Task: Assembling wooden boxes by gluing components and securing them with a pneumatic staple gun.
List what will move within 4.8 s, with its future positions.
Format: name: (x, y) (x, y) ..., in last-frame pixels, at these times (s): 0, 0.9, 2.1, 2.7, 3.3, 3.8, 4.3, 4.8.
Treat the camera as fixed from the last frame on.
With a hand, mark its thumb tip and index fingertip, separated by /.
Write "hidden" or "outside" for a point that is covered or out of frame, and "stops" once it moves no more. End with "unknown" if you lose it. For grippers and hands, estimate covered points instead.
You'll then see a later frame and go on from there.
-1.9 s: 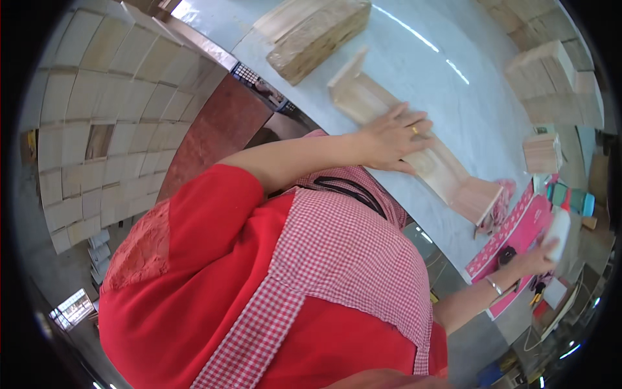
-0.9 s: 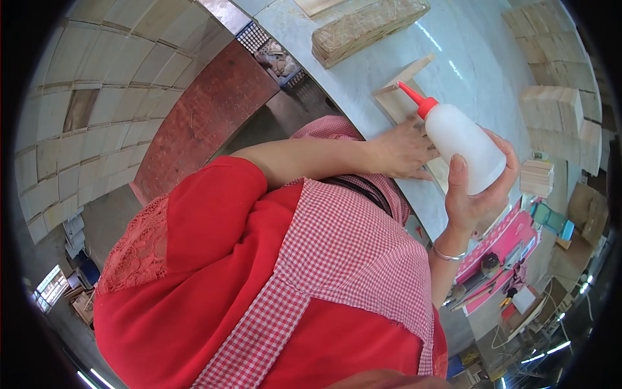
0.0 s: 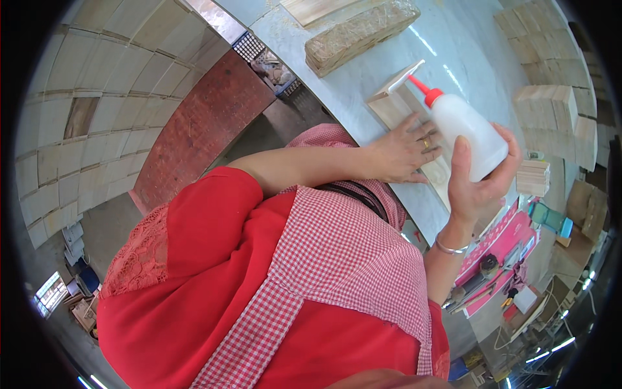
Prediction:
white glue bottle with red nozzle: (466, 134) (488, 273) (510, 249) (508, 225) stops
wooden box frame: (432, 160) (417, 133) (410, 127) (418, 137) (418, 137) (418, 137) (418, 137) (404, 133)
long pale wooden side plank: (316, 9) (316, 9) (316, 9) outside outside (499, 110) (501, 136) (456, 114)
left hand: (427, 181)/(442, 148) (404, 140)/(435, 118) (399, 143)/(423, 115) outside outside (478, 43)/(479, 34) (493, 228)/(539, 217) (462, 190)/(503, 168)
right hand: (458, 139)/(498, 128) (487, 283)/(505, 275) (507, 252)/(511, 258) (508, 230)/(508, 236) (510, 245)/(511, 245) (531, 197)/(533, 183) (511, 224)/(513, 213) (442, 200)/(470, 191)

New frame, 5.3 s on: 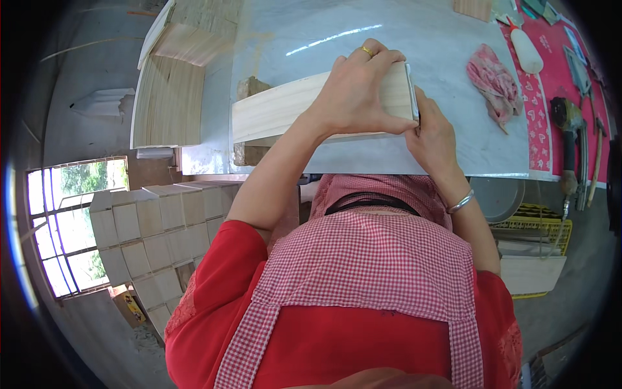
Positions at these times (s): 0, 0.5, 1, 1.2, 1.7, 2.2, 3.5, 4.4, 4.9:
wooden box frame: (326, 122) (327, 120) (328, 121) (327, 120) (327, 121) (329, 116) (325, 118) (326, 106) (331, 115)
pneumatic staple gun: (569, 133) (569, 133) (569, 133) (569, 133) (569, 133) (569, 133) (569, 133) (571, 126) (542, 118)
left hand: (404, 121)/(399, 60) (406, 121)/(402, 61) (407, 122)/(401, 62) (404, 121)/(398, 61) (403, 122)/(397, 62) (406, 118)/(397, 59) (420, 122)/(411, 66) (433, 113)/(420, 64) (434, 117)/(421, 58)
right hand: (409, 123)/(417, 86) (406, 124)/(416, 86) (406, 125)/(416, 86) (400, 137)/(419, 79) (400, 174)/(413, 91) (403, 187)/(416, 113) (507, 101)/(510, 90) (570, 140)/(578, 118) (564, 132)/(573, 111)

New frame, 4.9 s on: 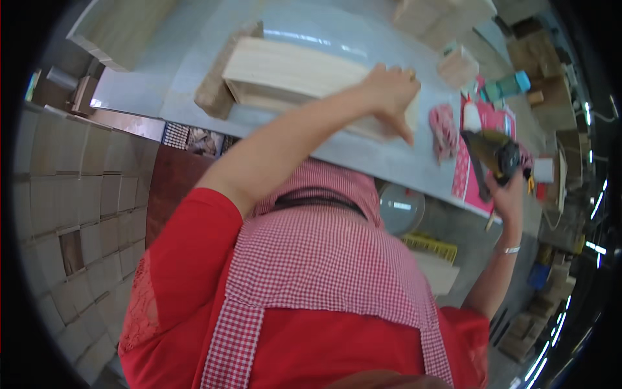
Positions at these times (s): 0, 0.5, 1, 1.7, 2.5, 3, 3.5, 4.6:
wooden box frame: (313, 97) (315, 99) (315, 99) (313, 102) (322, 106) (373, 124) (380, 125) (378, 124)
long pale wooden side plank: (316, 75) (320, 75) (320, 74) (317, 77) (322, 80) (383, 103) (388, 107) (391, 111)
pneumatic staple gun: (496, 159) (469, 143) (466, 133) (465, 96) (492, 140) (497, 131) (450, 77) (379, 50)
left hand: (403, 136)/(410, 92) (400, 135)/(406, 94) (402, 131)/(406, 93) (402, 133)/(396, 90) (314, 131)/(303, 117) (361, 180)/(365, 163) (324, 64)/(331, 77) (328, 126)/(330, 68)
right hand: (488, 174)/(498, 164) (467, 163)/(480, 138) (464, 157)/(477, 128) (463, 117)/(470, 99) (486, 159)/(494, 137) (496, 153)/(502, 141) (468, 118)/(471, 90) (425, 93)/(417, 60)

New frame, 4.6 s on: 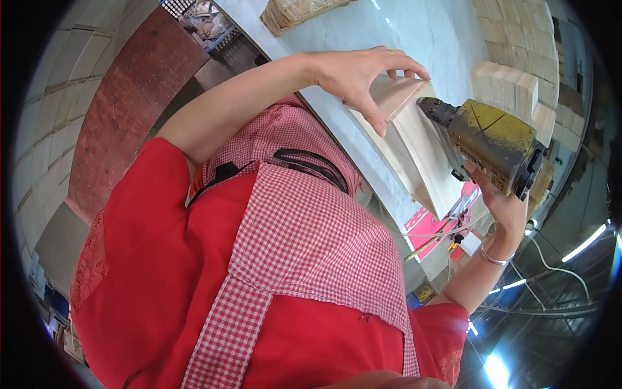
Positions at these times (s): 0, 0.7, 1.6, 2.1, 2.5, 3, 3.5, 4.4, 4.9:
wooden box frame: (410, 151) (410, 150) (414, 150) (416, 153) (413, 150) (434, 111) (430, 139) (394, 106) (399, 105)
long pale wooden side plank: (430, 154) (429, 148) (431, 153) (430, 156) (427, 153) (433, 114) (407, 154) (359, 119) (361, 114)
pneumatic staple gun: (491, 143) (503, 133) (500, 145) (483, 160) (481, 155) (498, 219) (447, 218) (434, 217) (434, 217)
pink checkered rag: (446, 192) (446, 192) (446, 192) (446, 192) (446, 192) (446, 192) (446, 192) (458, 175) (456, 173)
left hand: (378, 127)/(420, 79) (384, 129)/(424, 80) (381, 126)/(415, 75) (383, 102)/(410, 73) (382, 98)/(408, 72) (400, 63)/(440, 49) (400, 125)/(430, 131) (360, 101)/(375, 105) (371, 130)/(390, 126)
right hand: (468, 172)/(485, 147) (480, 154)/(496, 134) (474, 169)/(492, 150) (458, 191)/(476, 164) (457, 185)/(472, 164) (486, 226)/(493, 226) (433, 226)/(448, 226) (436, 164)/(446, 162) (449, 169)/(452, 178)

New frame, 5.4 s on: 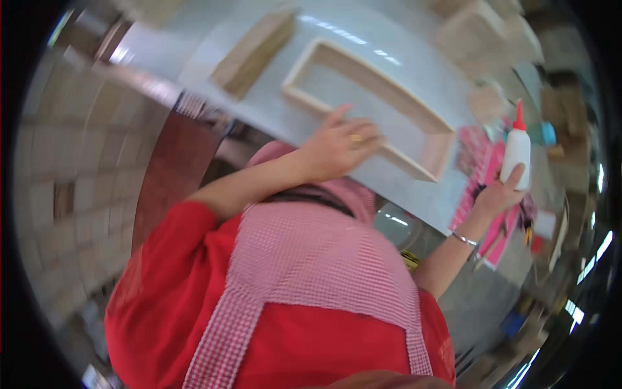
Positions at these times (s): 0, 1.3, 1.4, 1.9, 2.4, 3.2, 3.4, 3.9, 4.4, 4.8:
white glue bottle with red nozzle: (516, 158) (361, 75) (365, 68) (392, 67) (446, 117) (483, 168) (482, 176) (472, 214) (371, 128) (354, 112)
left hand: (364, 151)/(378, 140) (363, 157)/(383, 147) (363, 157)/(384, 147) (362, 156)/(381, 146) (358, 157)/(378, 142) (352, 157)/(372, 138) unknown
right hand: (517, 165)/(522, 160) (360, 78)/(387, 54) (361, 70)/(390, 49) (387, 67)/(416, 53) (445, 116)/(470, 108) (483, 166)/(502, 164) (483, 174)/(500, 173) (474, 212)/(495, 208) (377, 129)/(406, 108) (354, 111)/(383, 90)

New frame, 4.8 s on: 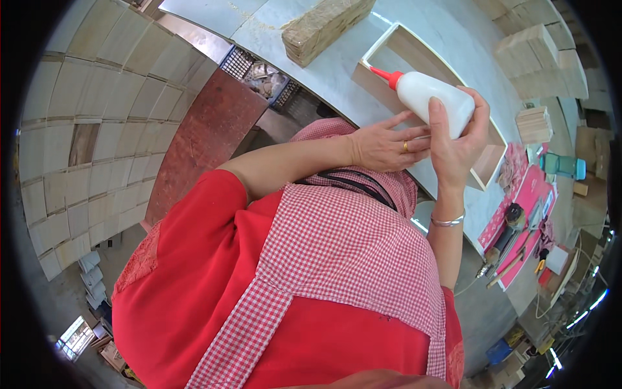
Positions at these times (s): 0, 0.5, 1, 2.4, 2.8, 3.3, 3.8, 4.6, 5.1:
white glue bottle with red nozzle: (433, 102) (480, 167) (502, 221) (543, 197) (543, 197) (543, 197) (543, 197) hidden hidden
thin plywood base panel: hidden hidden hidden (496, 323) (496, 323) (472, 328) (472, 334) (504, 140) (479, 94)
left hand: (408, 163)/(423, 154) (404, 162)/(421, 156) (400, 165)/(418, 158) (411, 157)/(430, 146) (420, 161)/(443, 150) (410, 157)/(433, 143) (414, 153)/(438, 143) (490, 84)/(491, 95) (419, 31)/(430, 39)
right hand: (432, 100)/(460, 89) (480, 166)/(503, 159) (502, 219)/(519, 219) (527, 226)/(522, 227) (412, 308)/(411, 309) (418, 289)/(404, 310) (418, 292)/(407, 312) (493, 214)/(526, 177) (499, 190)/(533, 136)

